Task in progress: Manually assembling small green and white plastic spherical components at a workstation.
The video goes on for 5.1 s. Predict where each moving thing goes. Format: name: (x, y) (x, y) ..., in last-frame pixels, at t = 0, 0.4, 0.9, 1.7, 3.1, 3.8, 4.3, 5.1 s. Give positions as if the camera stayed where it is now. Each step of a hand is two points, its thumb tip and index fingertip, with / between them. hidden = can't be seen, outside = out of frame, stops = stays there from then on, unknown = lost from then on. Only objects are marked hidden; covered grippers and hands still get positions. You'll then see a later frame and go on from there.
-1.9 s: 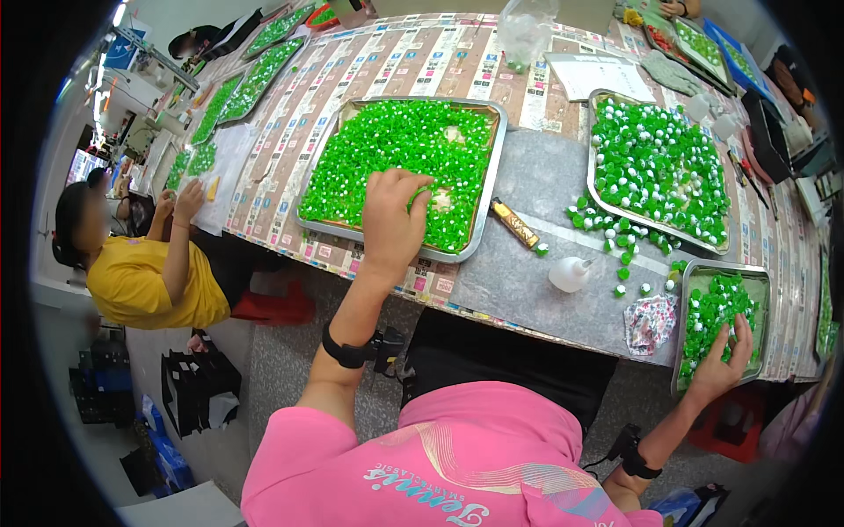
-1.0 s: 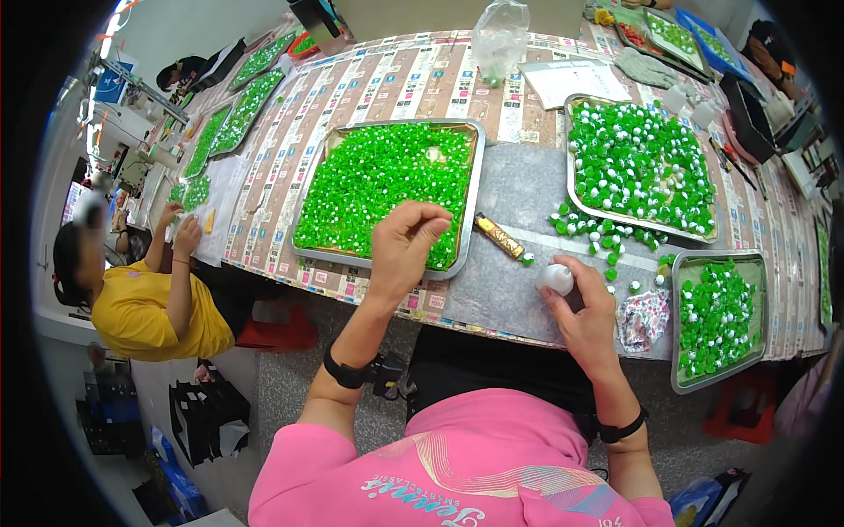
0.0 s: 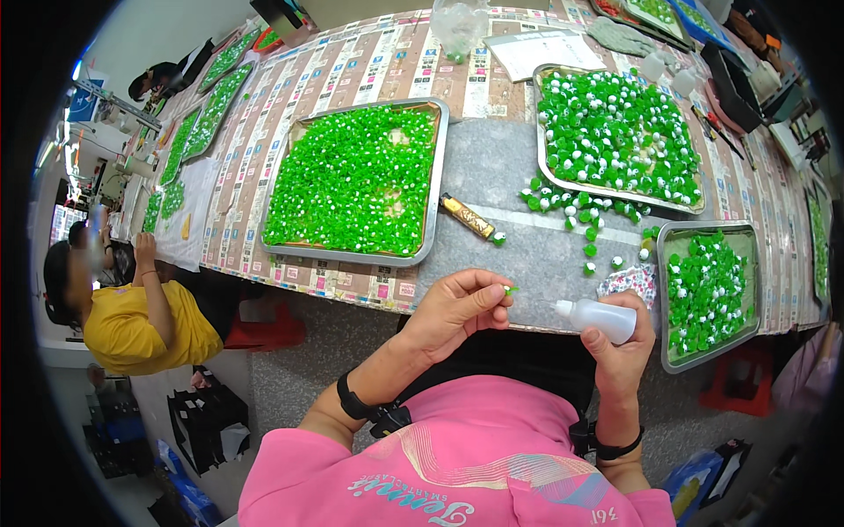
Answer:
translucent white glue bottle: (600, 319) (594, 316) (590, 316) (592, 323) (585, 320) (590, 300) (525, 264) (525, 264)
small green plastic figure body: (509, 290) (510, 292) (510, 293) (508, 296) (509, 297) (506, 295) (487, 298) (519, 317)
round green and white plastic figure head: (589, 267) (589, 267) (589, 267) (589, 267) (589, 267) (589, 267) (589, 267) (540, 322)
left hand: (493, 287)/(507, 284) (495, 289)/(508, 288) (495, 290)/(508, 289) (497, 296)/(507, 287) (499, 297)/(509, 289) (495, 295)/(501, 285) (477, 300)/(485, 290) (508, 319)/(515, 313)
right hand: (580, 334)/(603, 308) (575, 330)/(596, 306) (572, 330)/(593, 306) (572, 337)/(595, 312) (563, 334)/(589, 308) (568, 310)/(593, 290) (534, 285)/(545, 253) (543, 340)/(547, 323)

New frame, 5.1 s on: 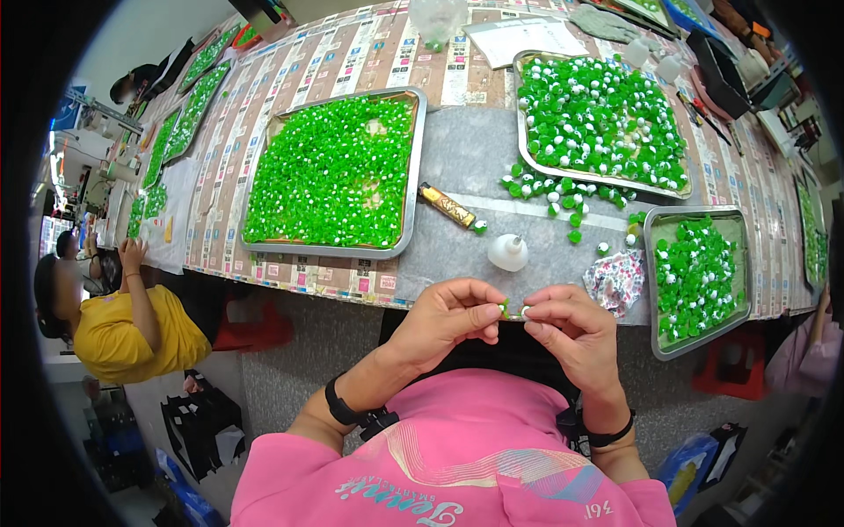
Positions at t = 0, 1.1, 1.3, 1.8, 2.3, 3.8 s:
small green plastic figure body: (504, 307) (518, 327) (521, 327) (527, 324) (521, 333) (525, 339)
left hand: (492, 309)/(500, 303) (511, 326)/(512, 321) (514, 327)/(515, 323) (519, 329)/(520, 323) (519, 327)/(532, 311) (514, 333)/(526, 317)
right hand: (530, 329)/(533, 312) (538, 339)/(537, 331) (542, 339)/(539, 332) (541, 330)/(540, 310) (537, 328)/(535, 312) (536, 333)/(533, 322)

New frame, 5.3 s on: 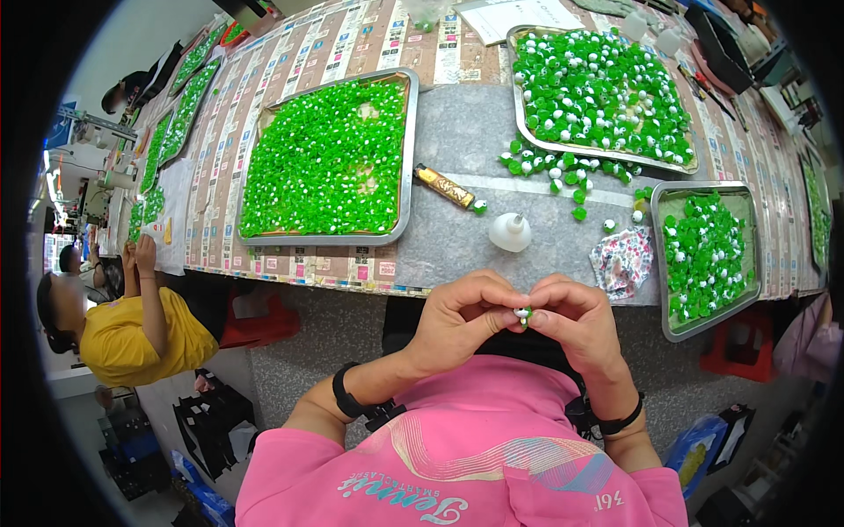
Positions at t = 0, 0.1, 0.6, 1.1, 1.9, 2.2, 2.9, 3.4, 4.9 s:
translucent white glue bottle: (509, 232) (509, 232) (509, 232) (509, 232) (509, 232) (509, 232) (509, 232) (546, 275) (590, 295)
small green plastic figure body: hidden hidden hidden hidden hidden hidden hidden (455, 236) (497, 265)
left hand: (514, 316)/(522, 304) (514, 316)/(524, 303) (521, 319)/(531, 292) (524, 314)/(533, 288) (372, 208)/(369, 190) (355, 183)/(353, 168) (363, 177)/(370, 161) (438, 239)/(448, 226) (486, 268)/(495, 260)
right hand: (535, 318)/(528, 303) (534, 317)/(527, 301) (542, 307)/(527, 287) (542, 306)/(528, 290) (720, 263)/(729, 248) (713, 258)/(722, 242) (532, 250)/(539, 207) (533, 289)/(538, 246) (563, 314)/(593, 278)

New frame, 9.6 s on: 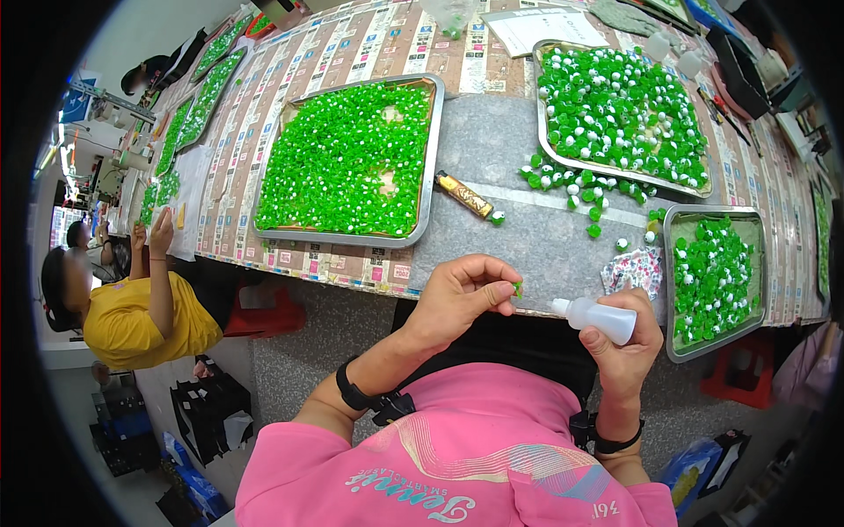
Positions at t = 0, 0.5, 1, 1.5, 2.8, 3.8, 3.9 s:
translucent white glue bottle: (598, 305) (599, 296) (530, 240) stops
small green plastic figure body: (517, 286) (515, 290) (494, 290) (508, 296) (532, 309) (549, 316) (549, 316)
round green and white plastic figure head: (621, 244) (621, 244) (621, 244) (618, 242) (541, 309) (557, 313) (557, 313)
left hand: (511, 288)/(515, 281) (508, 290)/(513, 281) (486, 287)/(489, 278) (498, 294)/(503, 287) (524, 308)/(533, 299) (538, 320)/(544, 311) (540, 320)/(546, 311)

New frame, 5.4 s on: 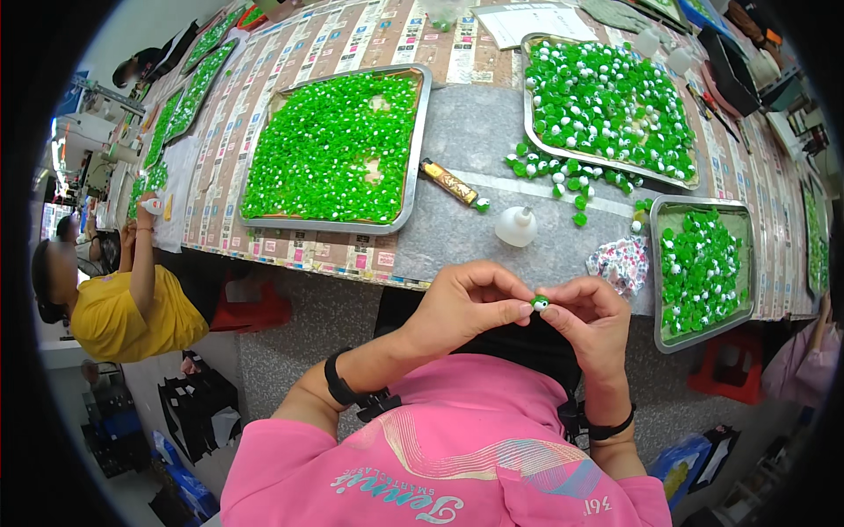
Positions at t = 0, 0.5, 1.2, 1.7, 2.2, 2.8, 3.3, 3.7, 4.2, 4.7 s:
small green plastic figure body: (533, 306) (527, 322) (518, 314) (520, 316) (517, 317) (512, 308) (511, 309) (505, 302) (505, 304) (507, 294)
round green and white plastic figure head: (541, 303) (534, 311) (521, 301) (522, 303) (520, 304) (518, 308) (517, 307) (510, 302) (511, 303) (514, 295)
left hand: (524, 310)/(526, 298) (523, 312)/(529, 296) (510, 304)/(518, 290) (513, 306)/(521, 292) (512, 308)/(520, 293) (509, 315)/(509, 299) (509, 315)/(509, 301) (503, 312)/(507, 294) (504, 311)/(506, 295) (505, 303)/(505, 285)
right hand: (546, 311)/(556, 292) (541, 314)/(548, 300) (535, 312)/(539, 283) (533, 313)/(538, 285) (530, 315)/(539, 291) (522, 320)/(535, 297) (524, 317)/(531, 299) (519, 312)/(526, 301) (515, 314)/(525, 307) (517, 305)/(528, 301)

